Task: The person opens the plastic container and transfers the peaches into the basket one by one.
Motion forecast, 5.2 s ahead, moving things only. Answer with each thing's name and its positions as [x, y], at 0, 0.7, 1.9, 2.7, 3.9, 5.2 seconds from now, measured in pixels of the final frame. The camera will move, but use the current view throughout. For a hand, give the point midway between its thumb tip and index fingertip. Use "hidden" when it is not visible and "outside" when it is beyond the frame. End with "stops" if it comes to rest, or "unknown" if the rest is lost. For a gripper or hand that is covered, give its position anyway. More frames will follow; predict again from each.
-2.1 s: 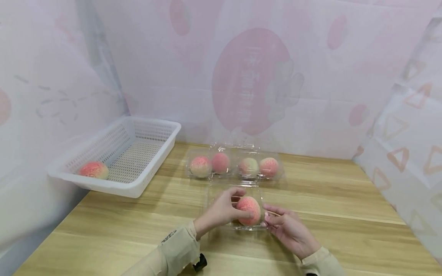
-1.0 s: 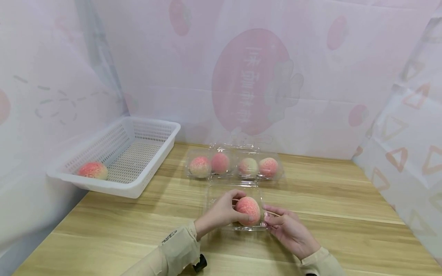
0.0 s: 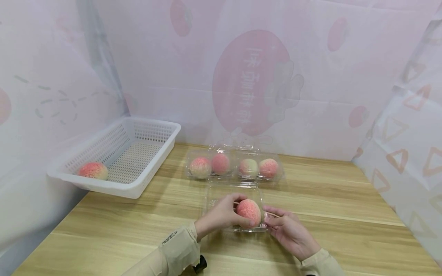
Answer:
pink and yellow peach: [249, 213] [249, 213] [248, 211] [247, 208] [237, 200] [192, 169]
left hand: [245, 210] [245, 210] [245, 209] [244, 206] [233, 196] [186, 166]

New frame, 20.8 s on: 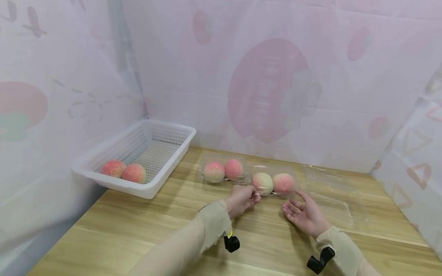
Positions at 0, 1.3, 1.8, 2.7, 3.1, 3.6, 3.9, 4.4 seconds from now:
clear plastic container with a pale yellow peach and a pink peach: [273, 182] [273, 187] [271, 198] [255, 213] [252, 212] stops
left hand: [251, 191] [248, 194] [244, 204] [222, 222] [219, 222] stops
right hand: [285, 195] [290, 201] [290, 215] [281, 232] [277, 231] [274, 232] stops

